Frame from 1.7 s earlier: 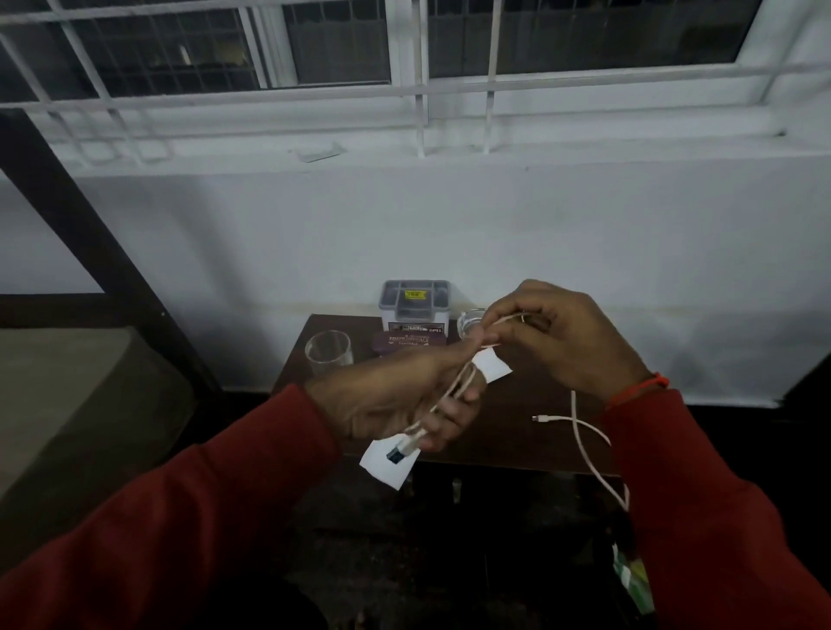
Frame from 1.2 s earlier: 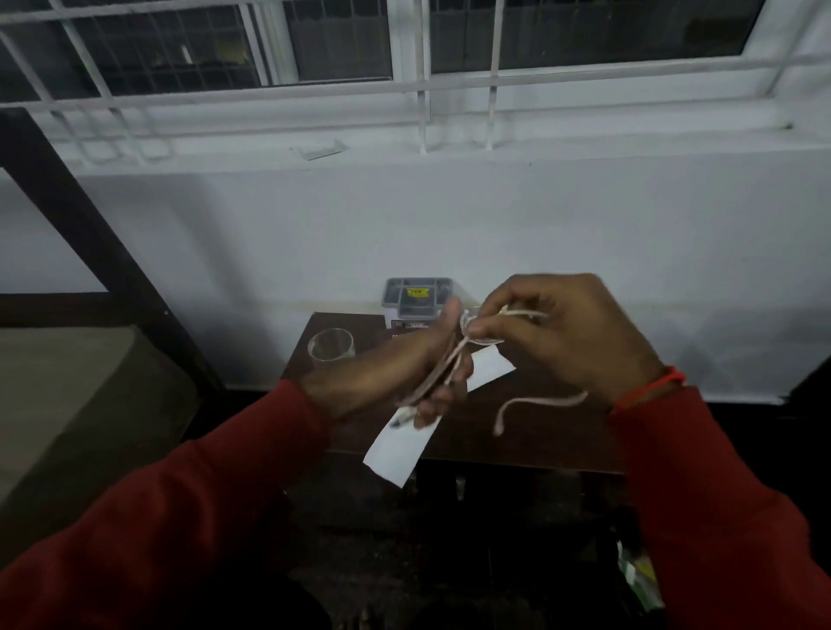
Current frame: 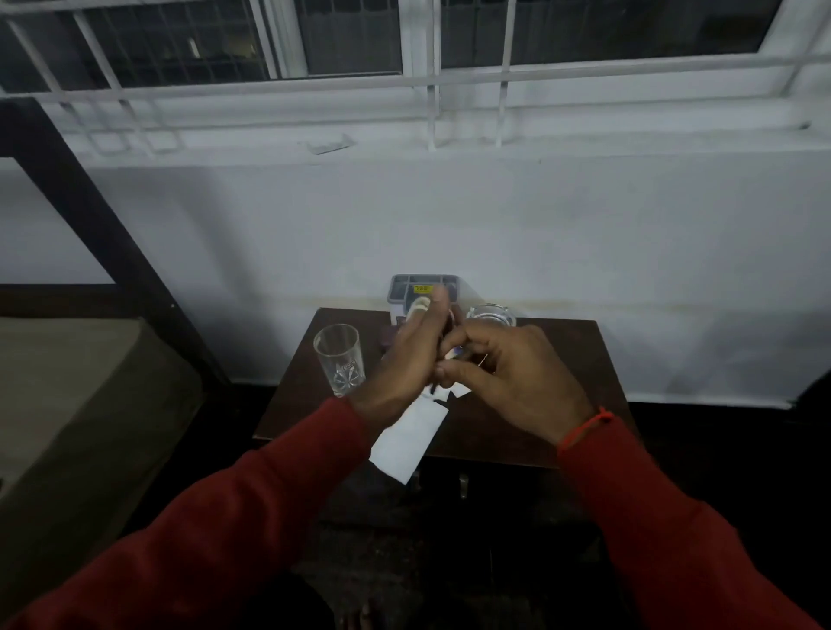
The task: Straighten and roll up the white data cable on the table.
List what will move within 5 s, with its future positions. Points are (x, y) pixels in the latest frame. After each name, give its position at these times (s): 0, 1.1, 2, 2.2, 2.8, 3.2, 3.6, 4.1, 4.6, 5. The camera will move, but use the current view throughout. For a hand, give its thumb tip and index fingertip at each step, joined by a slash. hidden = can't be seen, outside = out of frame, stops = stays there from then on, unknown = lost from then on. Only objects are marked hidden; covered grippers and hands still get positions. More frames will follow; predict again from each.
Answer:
white data cable: (422, 312) (446, 387) (437, 404) (430, 401) (461, 392) (453, 389) (445, 387) (435, 392) (437, 401) (439, 415)
left hand: (444, 279)/(469, 333) (424, 341)/(438, 362) (404, 371)/(406, 375) (391, 375)/(407, 378) (444, 407)/(453, 396) (440, 404)/(450, 389) (431, 387)/(445, 375) (410, 373)/(437, 371) (417, 372)/(446, 379) (429, 393)/(440, 408)
right hand: (437, 365)/(442, 359) (445, 339)/(444, 356) (469, 344)/(459, 368) (465, 338)/(452, 360) (489, 331)/(480, 350) (483, 335)/(477, 351) (479, 335)/(475, 352) (469, 335)/(468, 350) (466, 340)/(464, 350) (453, 344)/(456, 362)

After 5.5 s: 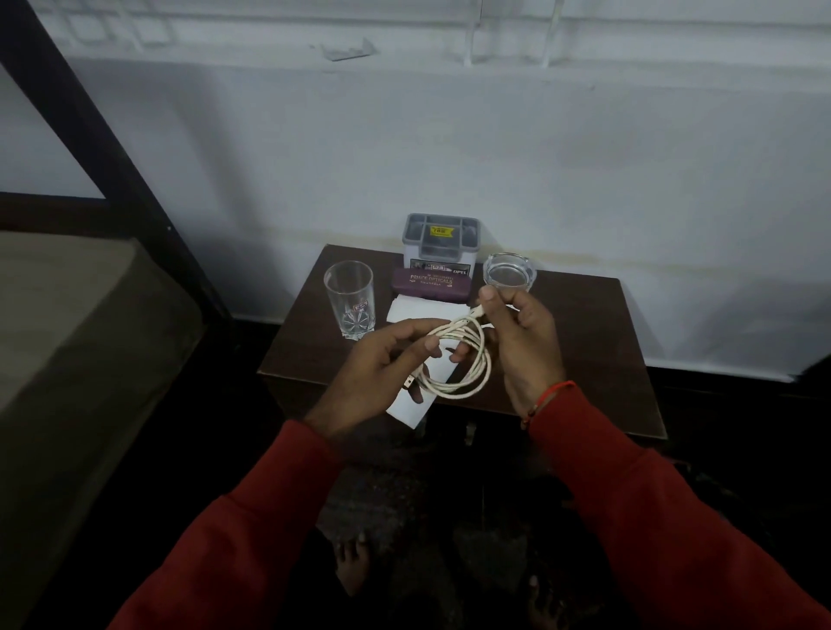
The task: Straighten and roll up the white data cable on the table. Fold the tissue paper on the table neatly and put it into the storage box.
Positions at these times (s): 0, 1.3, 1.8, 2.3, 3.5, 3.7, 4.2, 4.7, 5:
white data cable: (456, 359) (359, 253) stops
white tissue paper: (415, 400) (415, 400) (415, 400) (426, 386) (417, 379) (429, 367) (436, 346) stops
white tissue paper: (423, 312) (423, 312) (423, 312) (423, 312) (408, 307) (427, 307) (420, 292) (417, 306) (412, 306)
white tissue paper: (506, 313) (506, 313) (506, 313) (495, 321) (457, 319) (445, 318) (449, 364) (465, 300) (469, 295)
left hand: (431, 337)/(446, 324) (348, 246)/(345, 255) (317, 231)/(308, 235) (443, 373)/(414, 356) (411, 346)/(406, 338) (414, 342)/(414, 333) (409, 310)/(428, 316) (407, 318)/(414, 311) (405, 318)/(411, 314)
right hand: (484, 290)/(475, 303) (492, 299)/(478, 305) (491, 311)/(487, 309) (469, 346)/(482, 318) (420, 343)/(428, 312) (446, 325)/(447, 311) (438, 305)/(429, 320) (476, 287)/(465, 285) (477, 302)/(480, 280)

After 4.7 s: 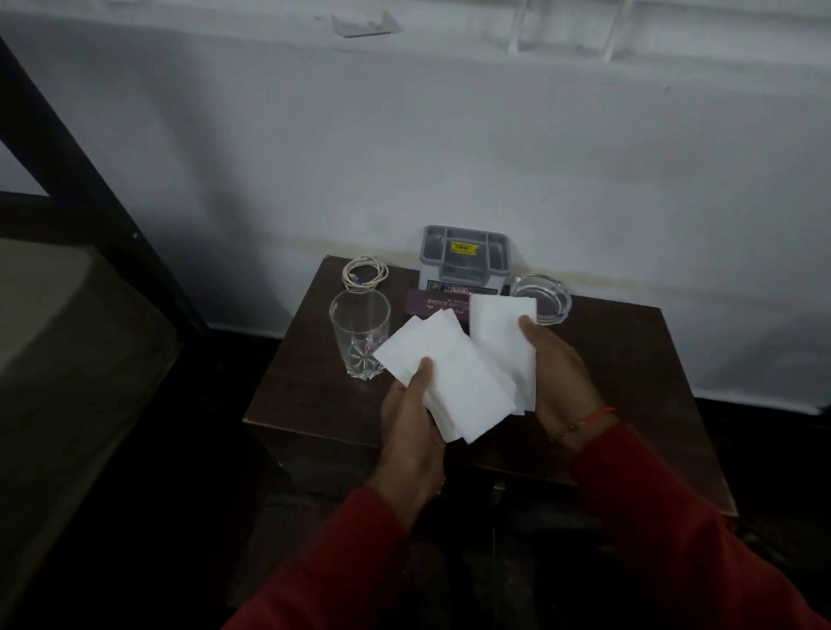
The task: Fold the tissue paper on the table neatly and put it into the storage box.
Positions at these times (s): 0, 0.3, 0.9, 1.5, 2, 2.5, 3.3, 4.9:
white tissue paper: (448, 377) (444, 379) (451, 381) (463, 372) (473, 364) (465, 371) (460, 378) (469, 380)
white tissue paper: (454, 361) (451, 362) hidden hidden hidden (488, 358) (509, 238) (473, 231)
white tissue paper: (504, 344) (510, 339) (525, 246) (513, 252) stops
left hand: (432, 363)/(439, 352) (429, 362)/(435, 357) (434, 361)/(441, 357) (443, 356)/(451, 350) (439, 352)/(453, 345) (459, 356)/(466, 349) (448, 357)/(461, 363) (454, 352)/(465, 363)
right hand: (516, 325)/(500, 321) (515, 343)/(518, 316) (530, 234)/(530, 217) (492, 276)/(506, 266) (515, 356)/(514, 348) (506, 352)/(501, 350) (522, 232)/(524, 232) (460, 211)/(452, 218)

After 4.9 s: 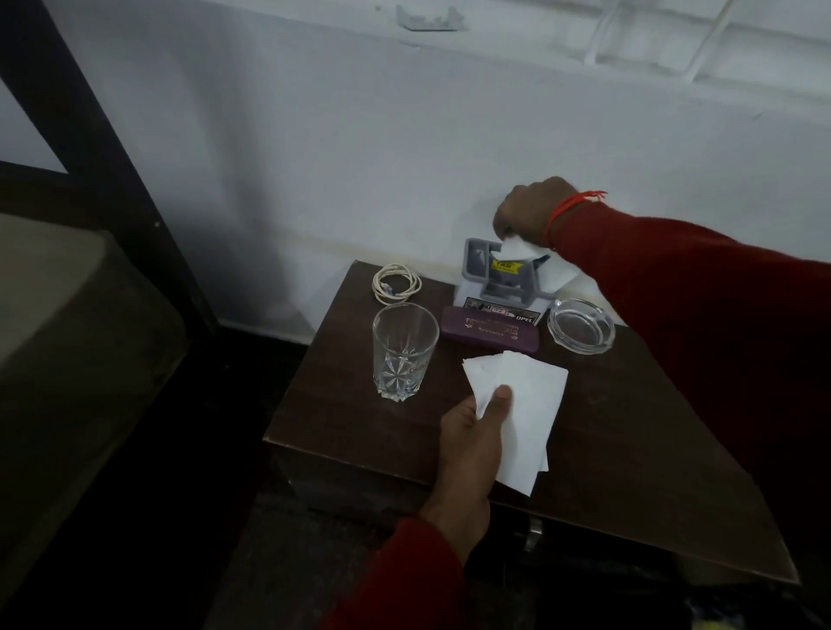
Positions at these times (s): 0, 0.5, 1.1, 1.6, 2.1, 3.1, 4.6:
white tissue paper: (522, 416) (524, 418) (524, 418) (528, 418) (526, 418) (526, 417) (531, 385)
white tissue paper: (521, 249) (516, 250) (510, 250) (522, 233) (515, 236) (520, 241) (521, 229)
left hand: (508, 384)/(520, 397) (508, 385)/(521, 394) (510, 386)/(522, 398) (511, 386)/(524, 398) (512, 385)/(524, 400) (511, 386)/(524, 400) (494, 367)/(516, 375)

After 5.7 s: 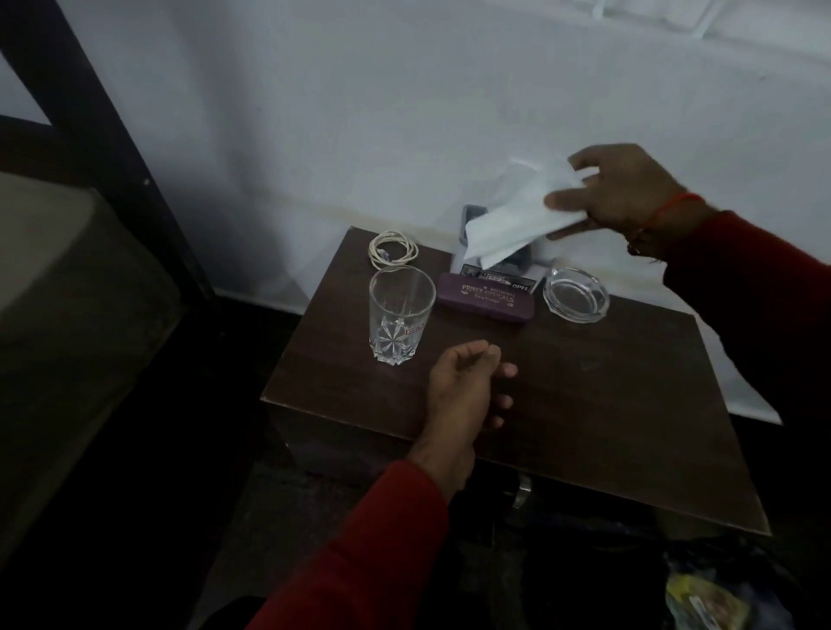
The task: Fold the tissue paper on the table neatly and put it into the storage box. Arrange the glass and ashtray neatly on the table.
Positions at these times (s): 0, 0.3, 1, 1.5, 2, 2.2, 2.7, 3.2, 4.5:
white tissue paper: (522, 218) (515, 193) (514, 194) (482, 217) (478, 206) stops
clear drinking glass: (399, 314) (399, 314) (399, 314) (399, 314) (399, 314) (399, 314) (441, 306) (651, 267) (588, 266)
left hand: (498, 346)/(493, 344) (497, 347)/(498, 345) (501, 346)/(505, 345) (502, 348)/(506, 348) (493, 348)/(500, 348) (477, 359)/(494, 359) (444, 352)/(443, 343) (476, 353)/(468, 338) (485, 352)/(486, 339)
right hand: (546, 203)/(555, 182) (537, 188)/(545, 161) (536, 174)/(529, 142) (486, 191)/(490, 181) (513, 197)/(518, 192) (409, 313)/(441, 232) (421, 324)/(451, 267) (642, 259)/(690, 233) (573, 275)/(627, 243)

